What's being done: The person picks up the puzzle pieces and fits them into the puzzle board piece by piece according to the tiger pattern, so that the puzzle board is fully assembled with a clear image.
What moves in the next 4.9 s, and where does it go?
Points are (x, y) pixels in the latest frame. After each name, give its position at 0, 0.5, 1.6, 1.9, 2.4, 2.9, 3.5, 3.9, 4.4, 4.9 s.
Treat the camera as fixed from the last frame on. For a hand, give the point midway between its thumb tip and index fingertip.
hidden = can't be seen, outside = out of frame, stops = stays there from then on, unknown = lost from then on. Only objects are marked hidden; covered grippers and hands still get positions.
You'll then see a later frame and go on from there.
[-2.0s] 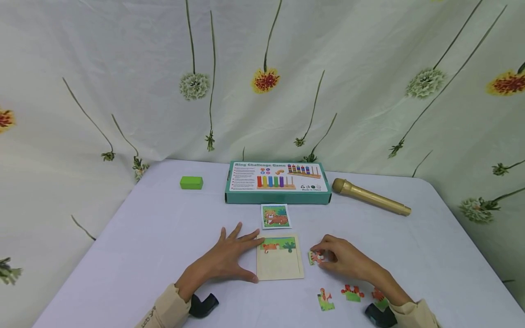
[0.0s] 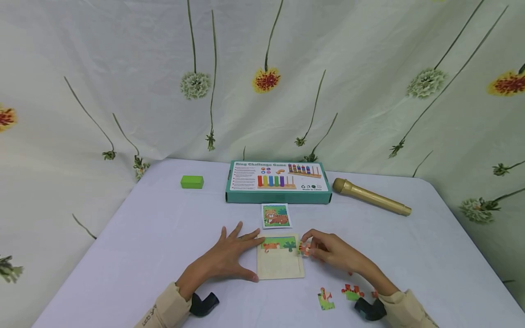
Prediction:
puzzle piece with tiger face and green edge: (305, 249) (296, 248) (282, 251) (282, 251) (277, 254) (274, 253) (269, 254) stops
right hand: (294, 247) (287, 248) (273, 248) (272, 248) (268, 250) (266, 251) (261, 251) stops

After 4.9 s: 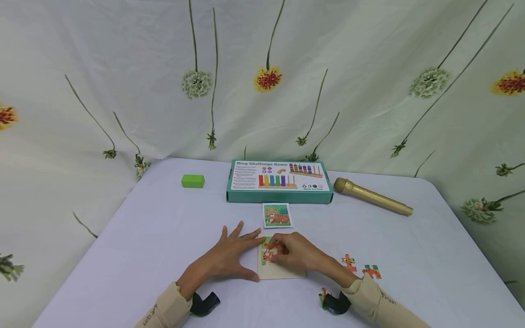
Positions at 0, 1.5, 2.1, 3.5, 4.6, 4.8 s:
orange puzzle piece with tiger cheek: (349, 263) (349, 263) (349, 263) (350, 263) (347, 254) (344, 251)
right hand: (260, 254) (266, 252) (305, 245) (335, 263) (333, 253) (331, 250)

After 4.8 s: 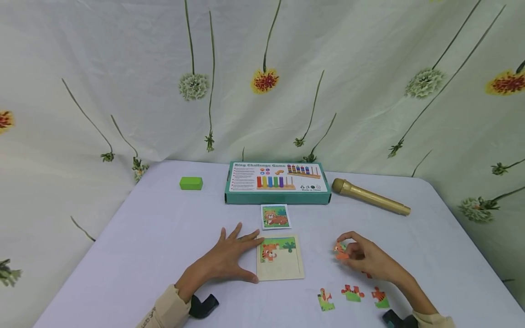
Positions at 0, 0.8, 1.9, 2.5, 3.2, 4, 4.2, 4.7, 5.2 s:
orange puzzle piece with tiger cheek: (341, 251) (324, 243) (295, 250) (286, 251) (279, 255) stops
right hand: (329, 250) (314, 239) (287, 247) (278, 249) (273, 252) (272, 256) (271, 256) (271, 257) (282, 253)

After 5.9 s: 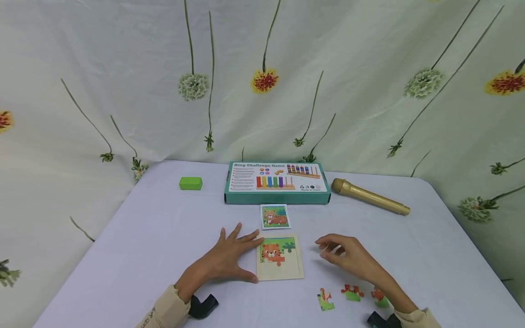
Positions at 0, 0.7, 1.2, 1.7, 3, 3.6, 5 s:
orange and teal puzzle piece with tiger back: (369, 271) (369, 271) (369, 271) (370, 270) (362, 258) (341, 245) (313, 248)
right hand: (307, 249) (337, 251) (352, 261) (354, 269) (348, 256) (328, 244) (299, 248)

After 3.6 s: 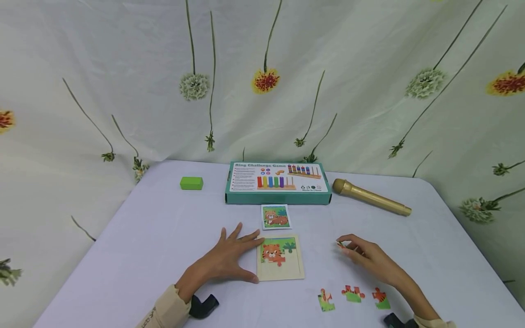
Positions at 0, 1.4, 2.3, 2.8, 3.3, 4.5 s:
orange and teal puzzle piece with tiger back: (342, 246) (313, 248) (302, 252) (298, 253) (294, 252) (290, 254)
right hand: (329, 245) (300, 249) (293, 251) (290, 251) (287, 251) (282, 254)

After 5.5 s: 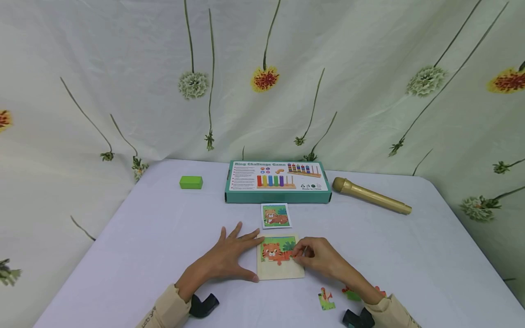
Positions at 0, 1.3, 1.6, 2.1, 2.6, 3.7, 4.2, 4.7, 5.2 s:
right hand: (284, 257) (283, 254) (282, 254) (283, 257) (284, 257) (310, 280) (311, 290) (312, 294) (311, 289)

